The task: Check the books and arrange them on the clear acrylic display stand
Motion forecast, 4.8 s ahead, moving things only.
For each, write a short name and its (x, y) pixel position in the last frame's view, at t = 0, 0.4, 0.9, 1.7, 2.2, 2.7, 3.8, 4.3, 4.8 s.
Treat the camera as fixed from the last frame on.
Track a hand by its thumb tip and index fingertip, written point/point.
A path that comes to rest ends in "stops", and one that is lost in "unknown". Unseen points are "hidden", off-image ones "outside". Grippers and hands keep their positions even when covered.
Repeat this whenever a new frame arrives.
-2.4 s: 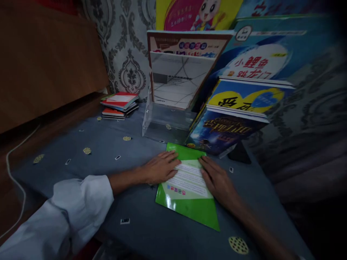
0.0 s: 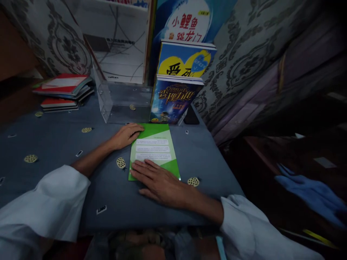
green picture puzzle book: (153, 149) (154, 150) (155, 161) (166, 215) (171, 141) (155, 153) (159, 152) stops
left hand: (139, 133)/(145, 131) (140, 134)/(145, 131) (140, 143)/(148, 137) (131, 173)/(146, 168) (137, 160)/(143, 156) (132, 157)/(134, 147) (141, 135)/(143, 130) (141, 135)/(143, 129) (144, 158)/(151, 142)
right hand: (138, 193)/(128, 173) (158, 174)/(152, 154) (165, 196)/(163, 164) (216, 244)/(197, 222) (184, 154)/(178, 148) (172, 156)/(168, 148) (154, 134)/(150, 127) (164, 133)/(160, 126) (164, 133)/(160, 126)

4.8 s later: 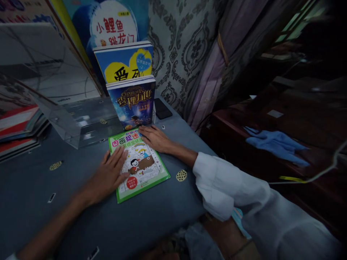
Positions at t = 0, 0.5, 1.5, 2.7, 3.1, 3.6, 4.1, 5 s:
green picture puzzle book: (136, 160) (136, 160) (136, 158) (109, 184) (107, 185) (108, 183) (117, 179) (124, 162)
left hand: (128, 172)/(130, 152) (154, 168)/(159, 154) (155, 177)/(160, 167) (143, 168)/(135, 155) (138, 166)/(133, 165) (135, 162)/(135, 165) (113, 161)/(111, 156) (151, 191)/(149, 170)
right hand: (141, 138)/(136, 131) (142, 134)/(136, 130) (136, 146)/(136, 133) (146, 140)/(139, 137) (145, 136)/(138, 133) (147, 134)/(140, 132) (142, 148)/(135, 147) (139, 144)/(134, 141)

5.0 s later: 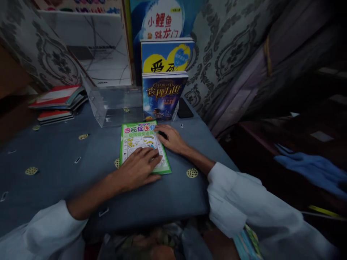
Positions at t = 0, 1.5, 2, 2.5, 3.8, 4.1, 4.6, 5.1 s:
green picture puzzle book: (143, 145) (145, 150) (145, 153) (146, 155) (147, 143) (146, 141) (146, 136) (144, 138)
left hand: (161, 178)/(162, 159) (127, 135)/(128, 129) (130, 128)/(127, 125) (120, 112)/(134, 121) (133, 159)/(126, 133) (129, 156)/(123, 134) (127, 152)/(123, 132) (125, 150)/(121, 128)
right hand: (157, 135)/(152, 131) (153, 149)/(150, 139) (153, 160)/(150, 145) (155, 142)/(153, 131) unknown

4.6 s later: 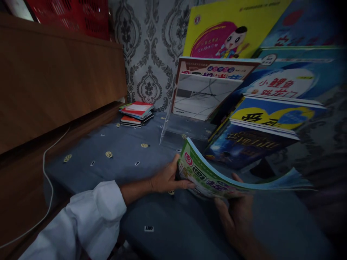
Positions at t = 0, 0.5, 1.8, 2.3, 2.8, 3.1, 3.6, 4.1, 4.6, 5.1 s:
green picture puzzle book: (220, 182) (211, 181) (223, 182) (225, 181) (224, 180) (218, 177) (195, 140) (209, 52) (201, 76) (198, 92)
left hand: (196, 188)/(190, 162) (195, 185)/(190, 159) (195, 183)/(192, 157) (196, 184)/(192, 157) (195, 183)/(192, 158) (194, 180)/(190, 156) (183, 137)/(176, 126) (195, 63)/(183, 53) (190, 81)/(183, 72) (188, 82)/(181, 73)
right hand: (213, 194)/(225, 175) (216, 193)/(225, 177) (222, 191)/(226, 181) (221, 192)/(226, 180) unknown

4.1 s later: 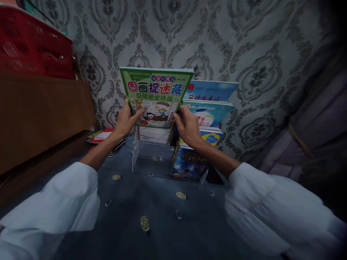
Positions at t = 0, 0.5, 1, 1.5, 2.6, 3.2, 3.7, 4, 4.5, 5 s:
green picture puzzle book: (155, 98) (155, 112) (157, 122) stops
left hand: (145, 109)/(137, 100) (146, 118)/(140, 111) (145, 117)/(140, 110) (144, 113)/(141, 112) (143, 106)/(142, 108) (144, 108)/(141, 108) (145, 109)/(141, 109) (147, 111)/(140, 111) (129, 141)/(126, 134) (114, 148)/(110, 138)
right hand: (171, 113)/(168, 111) (172, 122)/(170, 123) (177, 120)/(175, 112) (175, 120)/(172, 117) (163, 161)/(156, 156) (161, 180)/(155, 174) (157, 187)/(152, 181) (156, 191)/(151, 184) (159, 193)/(154, 187) (159, 192)/(154, 189)

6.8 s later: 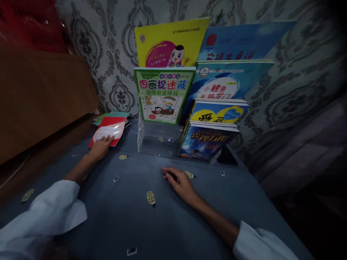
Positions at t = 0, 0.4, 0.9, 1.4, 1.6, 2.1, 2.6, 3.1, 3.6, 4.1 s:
red paperback book: (109, 131) (103, 159) (133, 201) (160, 185) (165, 186) (186, 211) (181, 195) (181, 190) stops
left hand: (105, 146)/(113, 137) (94, 175)/(109, 162) (110, 221)/(129, 213) (133, 185)/(146, 175) (129, 187)/(147, 182) outside/(181, 250) (191, 244)/(192, 214) (190, 236)/(191, 211) (164, 169)/(164, 160) (180, 169)/(187, 164)
right hand: (166, 173)/(160, 171) (166, 174)/(159, 170) (165, 184)/(156, 179) (165, 193)/(161, 179) (175, 181)/(169, 169) (182, 175)/(176, 171) (166, 172)/(160, 164) (189, 174)/(184, 165) (189, 174)/(184, 164) (196, 171)/(191, 156)

